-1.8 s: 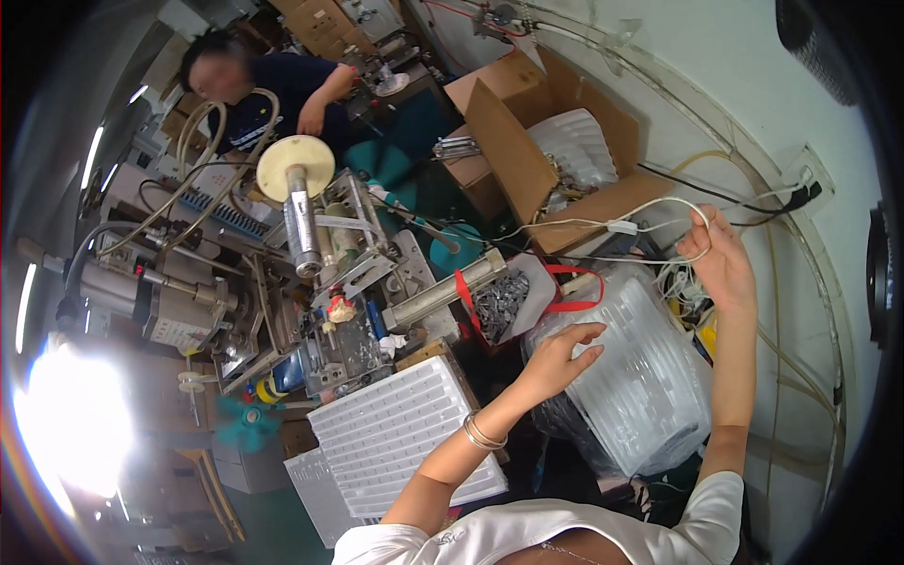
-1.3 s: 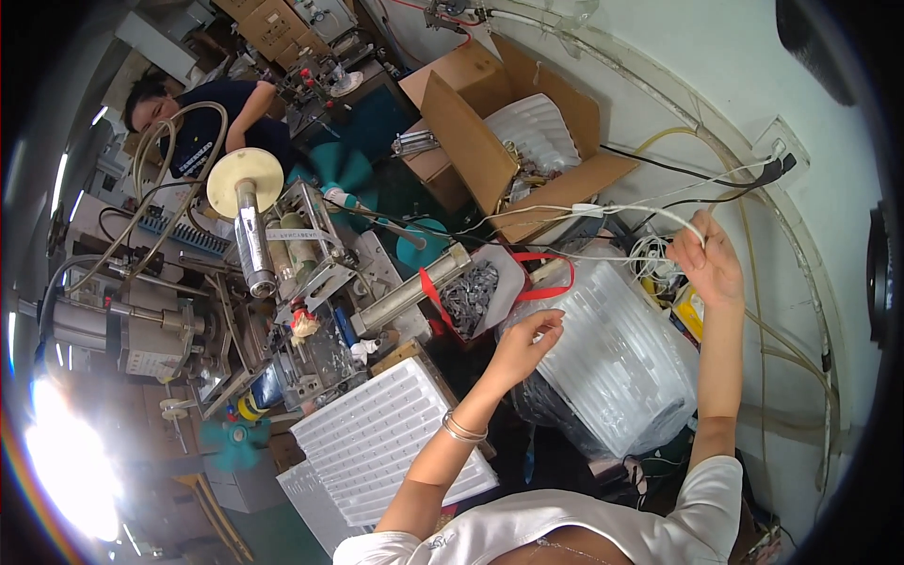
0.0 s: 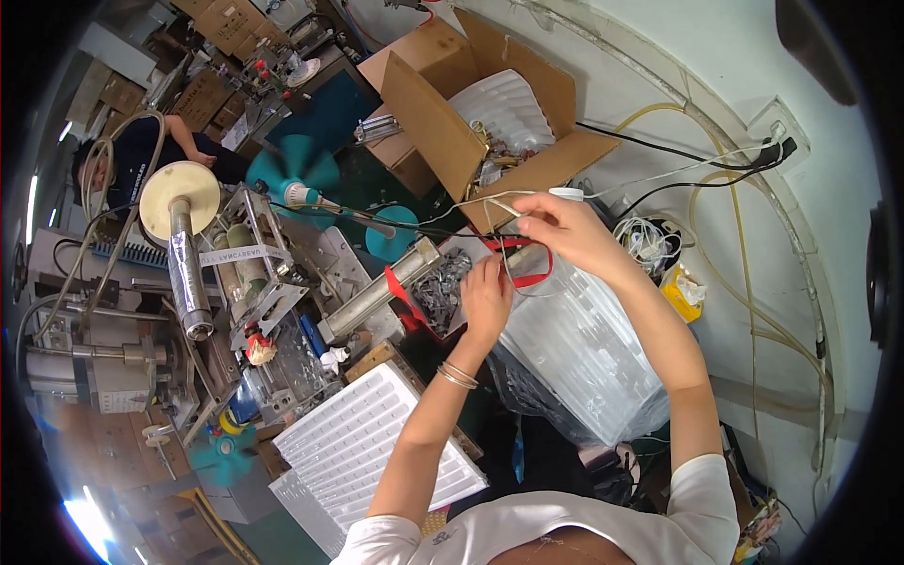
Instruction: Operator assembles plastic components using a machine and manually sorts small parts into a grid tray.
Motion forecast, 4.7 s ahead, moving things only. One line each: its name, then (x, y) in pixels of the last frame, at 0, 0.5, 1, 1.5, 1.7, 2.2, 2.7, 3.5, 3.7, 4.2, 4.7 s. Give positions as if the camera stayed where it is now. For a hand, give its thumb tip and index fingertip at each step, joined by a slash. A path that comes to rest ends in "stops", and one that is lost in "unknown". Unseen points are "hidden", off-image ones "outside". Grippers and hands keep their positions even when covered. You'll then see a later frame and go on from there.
long white cable: (511, 212) (548, 253) (569, 275) (538, 250) (563, 284) (530, 289) (625, 135) (433, 99) (465, 78) (507, 135) (497, 230)
left hand: (504, 281)/(497, 257) (491, 290)/(490, 282) (524, 277)/(519, 265) (518, 278)/(515, 268) (511, 291)/(514, 281) (527, 281)/(539, 286) (460, 259)/(464, 253) (534, 342)/(559, 312) (540, 317)/(558, 315) (529, 305)/(555, 309) (499, 242)/(519, 219)
right hand: (523, 225)/(514, 212) (580, 263)/(576, 261) (518, 233)/(519, 227) (551, 245)/(554, 243) (584, 293)/(588, 293) (530, 301)/(530, 282) (641, 98)/(574, 105) outside outside (472, 84)/(499, 105) (529, 320)/(526, 305)

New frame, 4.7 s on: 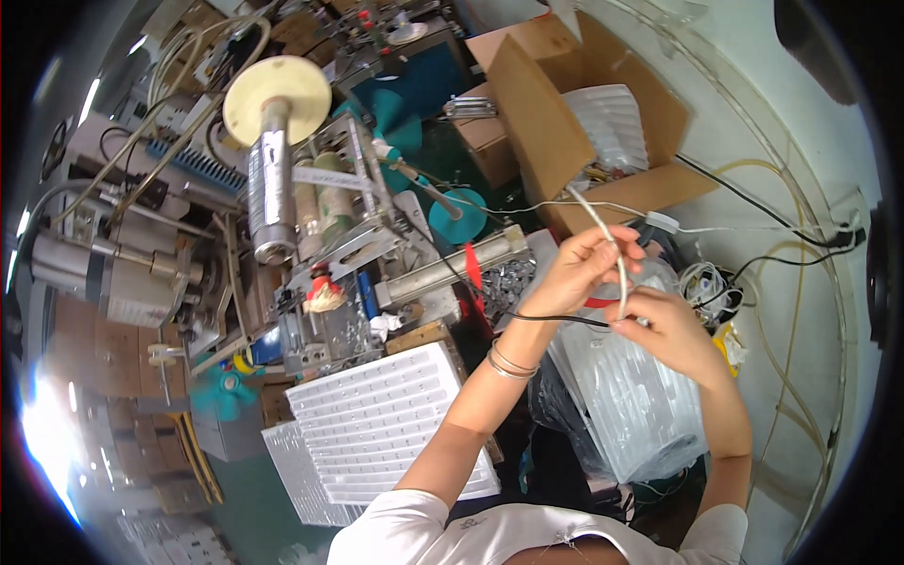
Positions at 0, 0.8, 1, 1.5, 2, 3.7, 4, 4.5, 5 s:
long white cable: (607, 236) (613, 85) (563, 140) (570, 189) (593, 231) hidden (583, 315) (597, 307) (595, 305)
left hand: (609, 248)/(628, 231) (599, 288)/(618, 286) (567, 278)/(580, 280) (586, 328)/(581, 323) (561, 320)/(562, 318) (571, 306)/(569, 288) (581, 308)/(579, 296) (563, 314)/(565, 306) (565, 318)/(568, 304)
right hand: (616, 335)/(614, 319) (616, 99)/(615, 115) (655, 302)/(654, 297) (583, 311)/(585, 314) (650, 265)/(650, 259) (631, 340)/(630, 338) (578, 271)/(578, 270) (591, 283)/(593, 280) (592, 273)/(591, 269)

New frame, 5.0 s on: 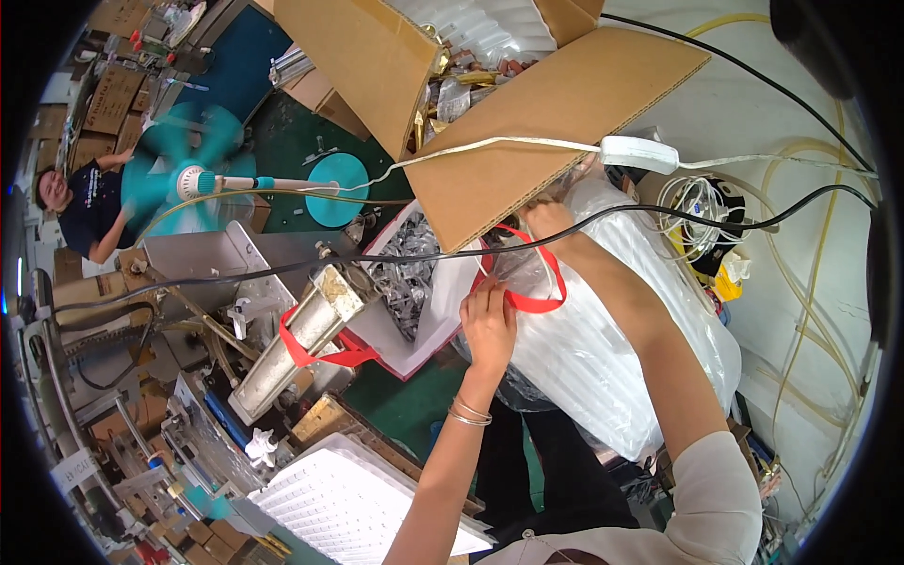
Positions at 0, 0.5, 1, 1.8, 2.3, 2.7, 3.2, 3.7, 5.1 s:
long white cable: (544, 263) (509, 256) (505, 237) (504, 221) stops
white ribbed plastic tray: (607, 339) (607, 339) (607, 339) (607, 339) (607, 339) (613, 344) (604, 345) (619, 365) (619, 365)
left hand: (505, 305)/(502, 285) (499, 305)/(494, 279) (487, 347)/(479, 326) (538, 319)/(543, 293) (521, 327)/(518, 303) (487, 331)/(475, 311) (484, 348)/(471, 335) (529, 414)/(524, 396) outside/(489, 554)
right hand: (526, 216)/(523, 210) (513, 223)/(514, 223) (529, 233)/(522, 212) (610, 363)/(608, 355) (641, 393)/(640, 382) (705, 367)/(721, 350) (653, 372)/(655, 360) (584, 409)/(579, 396) (472, 538)/(454, 526)

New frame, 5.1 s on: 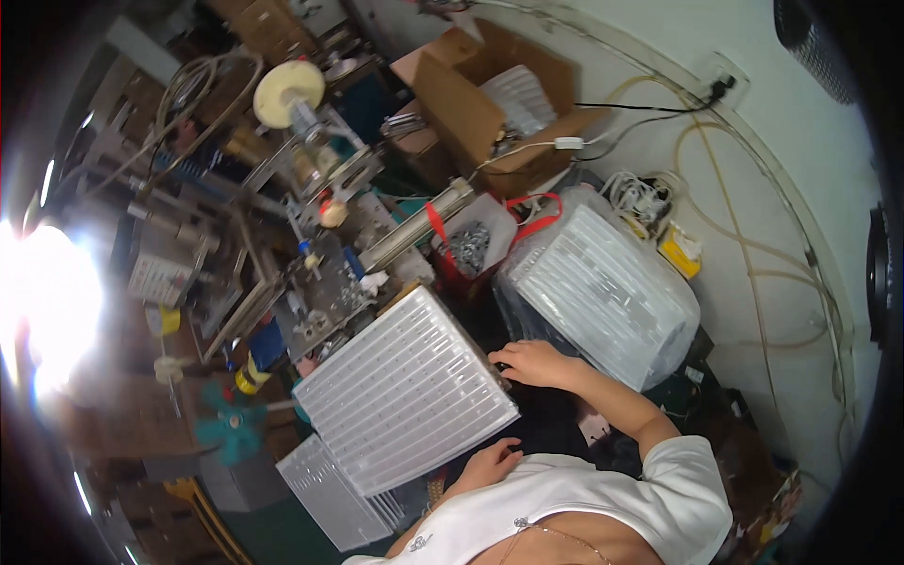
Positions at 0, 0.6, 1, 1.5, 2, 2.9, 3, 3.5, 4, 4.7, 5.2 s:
left hand: (516, 456)/(512, 444) (535, 450)/(530, 437) (524, 455)/(517, 442) (533, 446)/(521, 432) (533, 451)/(525, 445) (401, 492)/(399, 489) (386, 490)/(384, 487) (361, 406)/(361, 398) (374, 433)/(373, 423) (367, 423)/(362, 416) (390, 440)/(381, 434)
right hand: (504, 381)/(491, 365) (624, 206)/(617, 185) (620, 197)/(617, 191) (643, 232)/(645, 233) (628, 223)/(628, 199) (459, 332)/(451, 320) (458, 363)/(452, 350) (440, 480)/(430, 474) (446, 505)/(436, 500) (380, 426)/(377, 421) (492, 480)/(489, 483)

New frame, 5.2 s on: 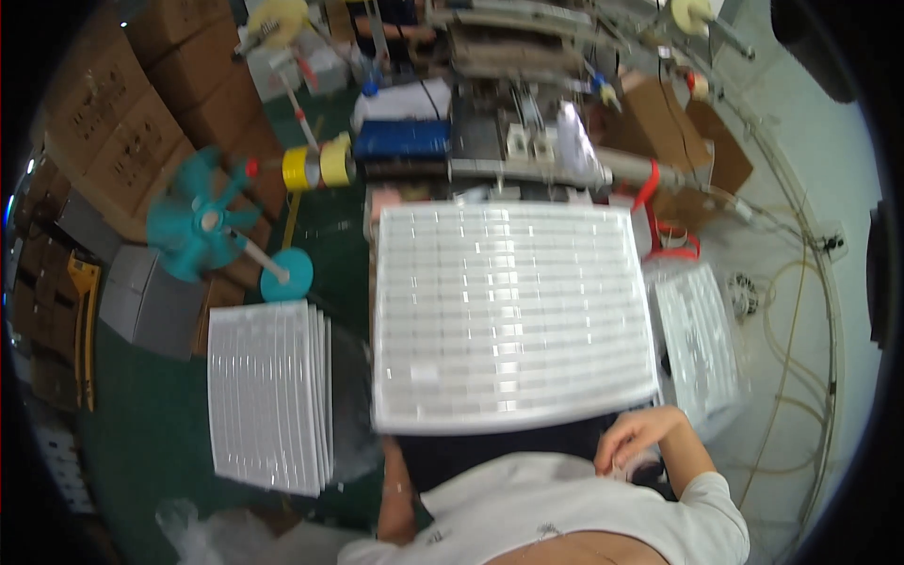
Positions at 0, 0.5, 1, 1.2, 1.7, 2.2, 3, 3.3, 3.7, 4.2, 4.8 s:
small clear plastic tube: (424, 373) (424, 373) (425, 379) (425, 382) (426, 388) (574, 388) (629, 153) (556, 106) (539, 122) (537, 105) (537, 105)
small clear plastic tube: hidden hidden hidden hidden (528, 120) (528, 120) (525, 110) (520, 122) (300, 312) (316, 352) (390, 318)
small clear plastic tube: hidden hidden hidden hidden hidden hidden hidden hidden (423, 365) (393, 384) (528, 286)
left hand: (398, 378)/(389, 366) (413, 418)/(404, 418) (420, 462)/(407, 471) (425, 455)/(413, 462) (432, 392)/(423, 385) (447, 369)/(437, 369) (547, 141)/(533, 118) (529, 147)/(530, 126) (309, 309)/(310, 299) (301, 350)/(308, 331) (394, 328)/(400, 316)
right hand: (613, 464)/(599, 470) (569, 427)/(575, 422) (559, 452)/(563, 457) (560, 452)/(567, 449) (561, 450)/(555, 437) (553, 404)/(548, 386) (602, 188)/(607, 172) (545, 134)/(550, 120) (542, 150)/(548, 129) (408, 401)/(392, 390) (518, 302)/(520, 285)

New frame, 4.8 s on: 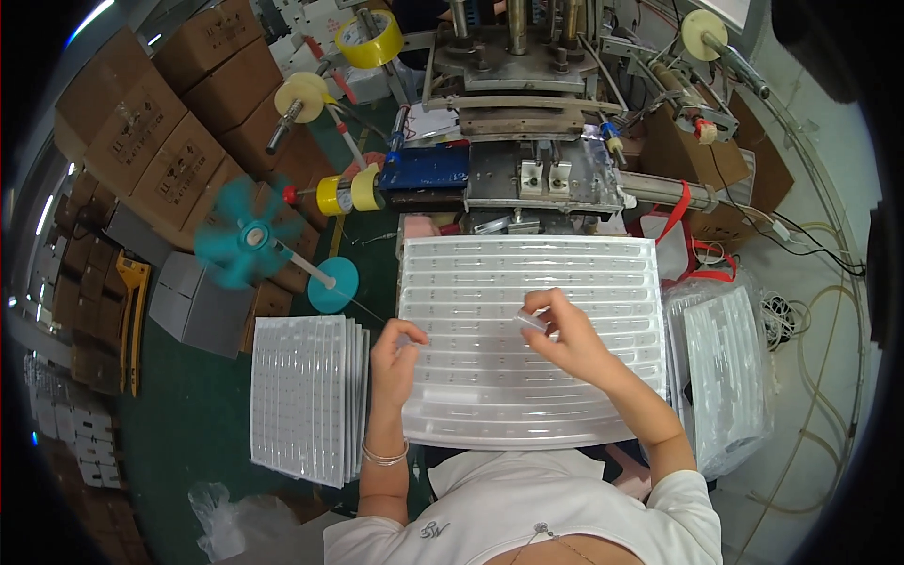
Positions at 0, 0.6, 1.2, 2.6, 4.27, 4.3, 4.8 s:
small clear plastic tube: (545, 158) (545, 158) (530, 162) (460, 329) hidden hidden hidden
small clear plastic tube: (405, 342) (499, 251) hidden hidden hidden hidden hidden
small clear plastic tube: (533, 321) (602, 258) (548, 136) (515, 158) (474, 393) (474, 393) (501, 392)
small clear plastic tube: hidden hidden hidden (576, 269) (535, 163) stops
small clear plastic tube: hidden hidden hidden hidden (504, 394) (504, 393) (582, 302)
left hand: (410, 349)/(415, 339) (503, 255)/(500, 244) (526, 196)/(521, 180) (456, 341)/(460, 325) (475, 411)/(473, 390) (472, 412)/(471, 391) (489, 409)/(499, 389)
right hand: (524, 334)/(527, 318) (595, 267)/(594, 251) (553, 153)/(554, 141) (566, 295)/(567, 283) (524, 404)/(508, 396) (525, 403)/(510, 394) (582, 315)/(581, 303)

